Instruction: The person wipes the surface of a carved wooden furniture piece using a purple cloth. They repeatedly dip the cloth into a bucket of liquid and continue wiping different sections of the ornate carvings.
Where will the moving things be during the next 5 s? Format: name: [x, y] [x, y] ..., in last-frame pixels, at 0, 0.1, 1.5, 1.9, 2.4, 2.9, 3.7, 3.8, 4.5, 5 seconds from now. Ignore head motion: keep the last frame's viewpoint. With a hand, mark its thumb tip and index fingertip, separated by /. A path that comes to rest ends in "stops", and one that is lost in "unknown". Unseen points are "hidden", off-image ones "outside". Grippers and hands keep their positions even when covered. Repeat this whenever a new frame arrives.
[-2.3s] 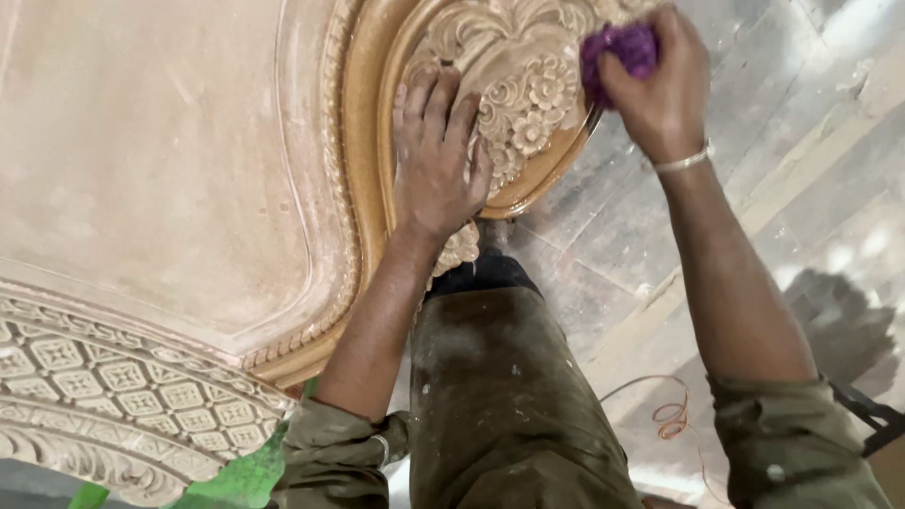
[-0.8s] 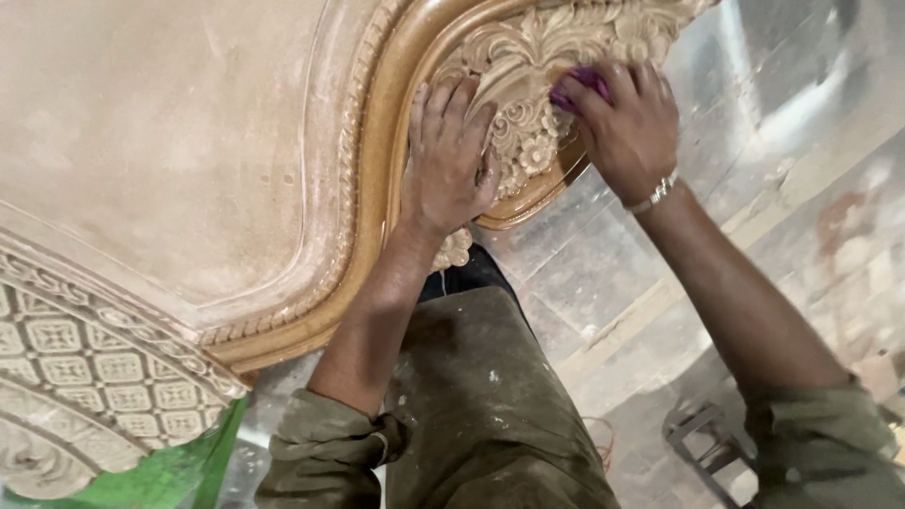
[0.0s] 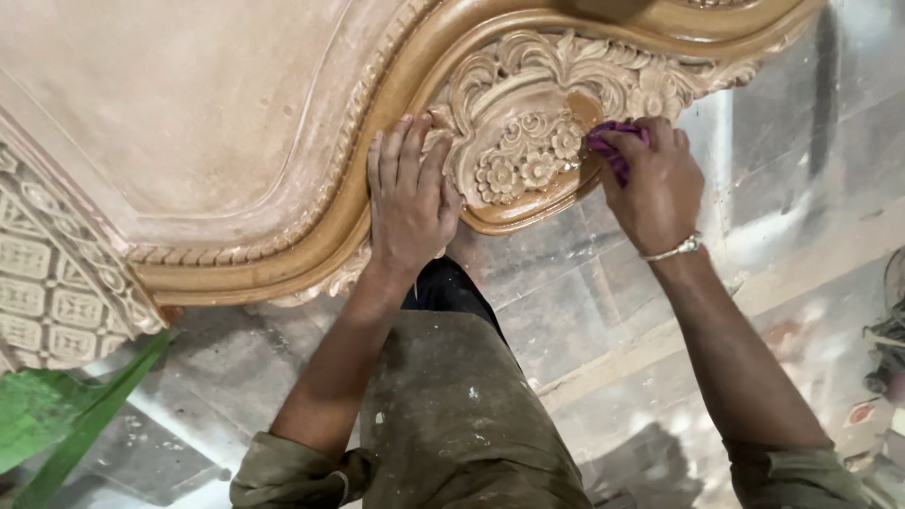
purple cloth: [612, 144] [612, 126] [508, 129] [519, 128] [532, 120] [508, 137] [538, 194] [506, 172] [492, 187] [542, 198]
right hand: [592, 147]/[597, 119] [585, 137]/[587, 111] [530, 143]/[516, 116] [532, 166]/[514, 140] [523, 155]/[511, 138] [521, 164]/[503, 147] [523, 200]/[516, 169] [500, 188]/[512, 161] [489, 198]/[508, 171] [516, 202]/[549, 177]

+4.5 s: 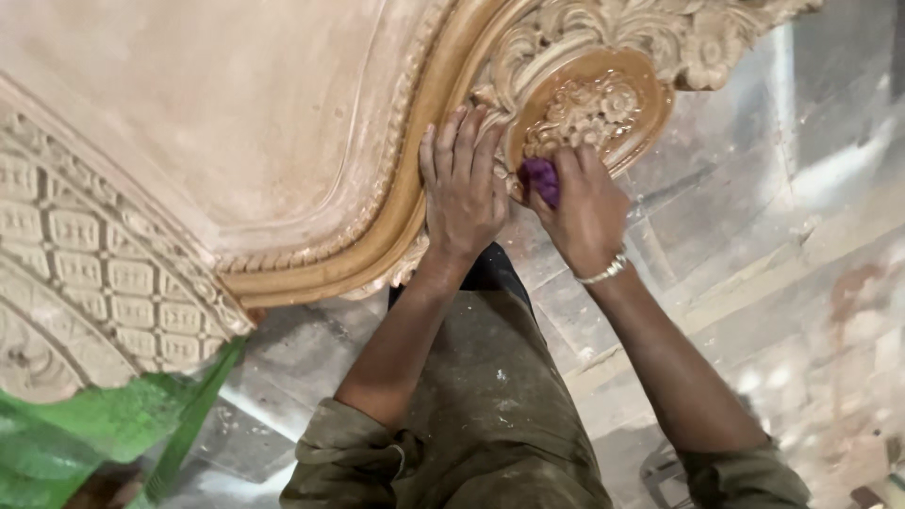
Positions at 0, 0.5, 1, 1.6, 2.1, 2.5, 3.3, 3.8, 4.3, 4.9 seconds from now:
purple cloth: [540, 178] [593, 184] [627, 133] [658, 98] [647, 110] [632, 74] [522, 97] [549, 92] [521, 104] [514, 108]
left hand: [492, 172]/[495, 121] [479, 175]/[489, 121] [470, 171]/[478, 124] [472, 169]/[481, 121] [475, 167]/[484, 116] [480, 168]/[487, 116] [471, 163]/[464, 109] [472, 161]/[462, 109] [469, 164]/[460, 111] [445, 169]/[433, 122]
right hand: [537, 190]/[555, 161] [566, 191]/[599, 162] [632, 149]/[614, 153] [646, 122]/[646, 101] [641, 122]/[665, 102] [627, 96]/[643, 64] [532, 124]/[521, 81] [535, 120]/[530, 93] [529, 150]/[513, 105] [511, 166]/[494, 128]

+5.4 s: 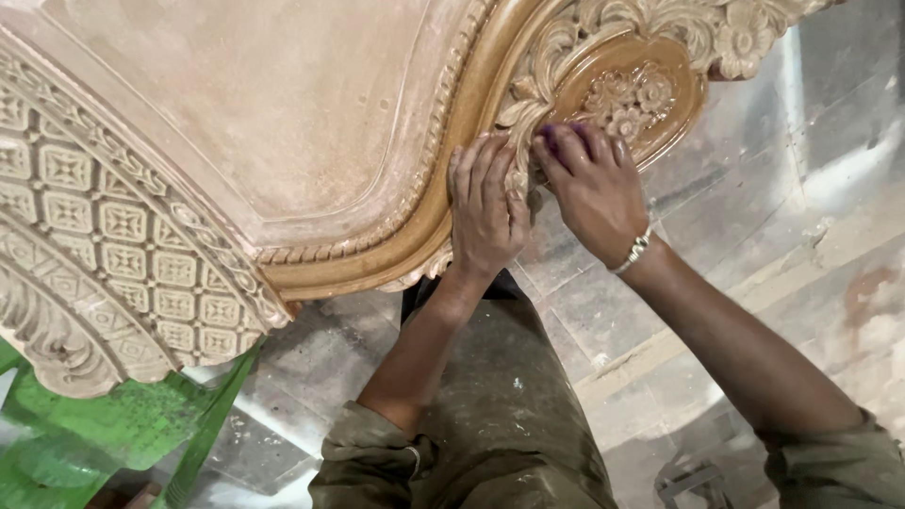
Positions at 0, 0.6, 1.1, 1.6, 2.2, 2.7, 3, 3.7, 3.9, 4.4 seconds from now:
purple cloth: [557, 134] [544, 155] [578, 103] [539, 170] [566, 166] [549, 164] [572, 177] [592, 190] [545, 160] [555, 128]
left hand: [512, 188]/[505, 146] [513, 185]/[505, 144] [512, 188]/[504, 145] [517, 189]/[505, 147] [519, 192]/[505, 146] [521, 192]/[504, 149] [521, 194]/[505, 151] [521, 200]/[501, 153] [526, 195]/[499, 150] [532, 201]/[509, 142]
right hand: [561, 167]/[551, 130] [540, 169]/[554, 149] [554, 94]/[575, 81] [536, 185]/[550, 155] [564, 168]/[570, 145] [554, 165]/[565, 137] [573, 183]/[583, 159] [590, 202]/[573, 171] [573, 168]/[549, 142] [549, 148]/[553, 99]

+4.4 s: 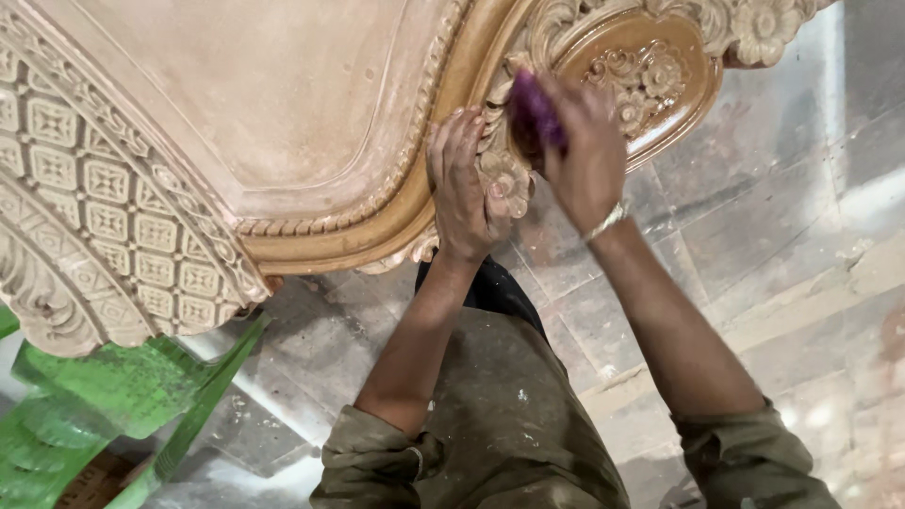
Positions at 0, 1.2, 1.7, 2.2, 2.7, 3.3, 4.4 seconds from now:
purple cloth: [536, 113] [601, 170] [681, 146] [614, 156] [671, 122] [689, 147] [663, 33]
left hand: [497, 183]/[475, 121] [513, 157]/[498, 99] [507, 152]/[497, 94] [513, 156]/[504, 99] [514, 160]/[508, 102] [519, 160]/[515, 100] [523, 153]/[514, 95]
right hand: [531, 135]/[531, 82] [597, 194]/[590, 170] [656, 151]/[691, 134] [601, 157]/[648, 146] [661, 131]/[700, 123] [671, 154]/[698, 131] [651, 76]/[650, 41]

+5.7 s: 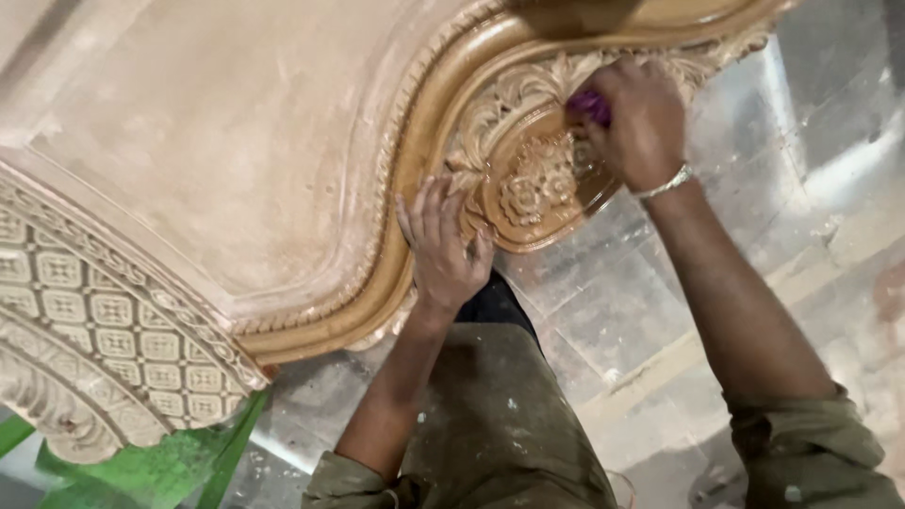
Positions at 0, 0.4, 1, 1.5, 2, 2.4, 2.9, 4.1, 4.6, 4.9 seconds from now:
purple cloth: [588, 106] [612, 120] [602, 140] [605, 119] [614, 112] [498, 161] [595, 187] outside outside outside
left hand: [483, 230]/[459, 190] [487, 238]/[460, 198] [490, 241]/[462, 202] [488, 242]/[459, 201] [479, 245]/[450, 198] [469, 250]/[444, 203] [475, 269]/[450, 227] [499, 193]/[487, 147] [490, 179]/[476, 129] [489, 175]/[478, 125]
right hand: [578, 128]/[592, 105] [592, 122]/[608, 104] [613, 152]/[596, 116] [592, 153]/[582, 117] [601, 133]/[609, 101] [515, 197]/[494, 165] [619, 209]/[578, 198] outside outside outside

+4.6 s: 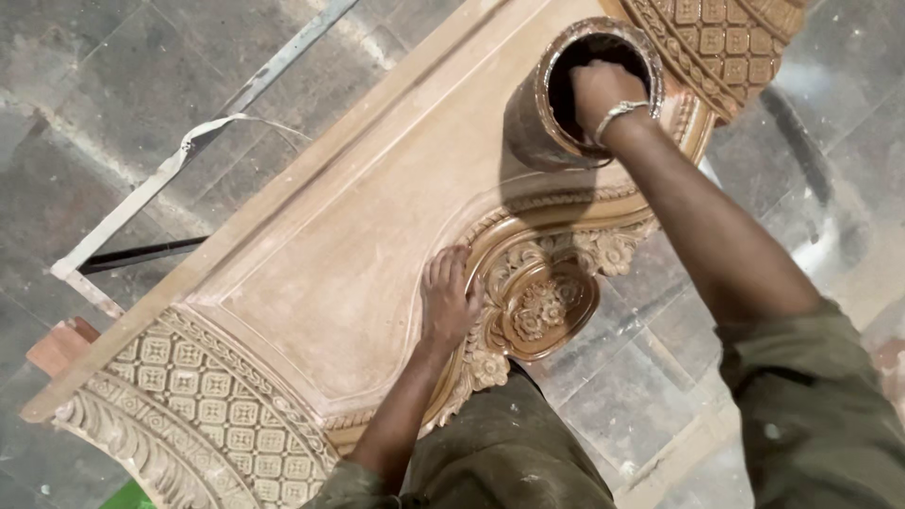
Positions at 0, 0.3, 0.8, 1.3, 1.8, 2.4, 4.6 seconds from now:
purple cloth: [621, 133] [599, 92] [627, 117] [585, 205] [547, 285] [533, 294] [499, 303]
left hand: [477, 277]/[465, 247] [477, 275]/[466, 245] [479, 268]/[472, 242] [472, 267]/[470, 236] [473, 265]/[473, 237] [476, 269]/[469, 238] [465, 260]/[460, 259]
right hand: [586, 106]/[582, 90] [604, 82]/[570, 68] [640, 93]/[628, 96] unknown

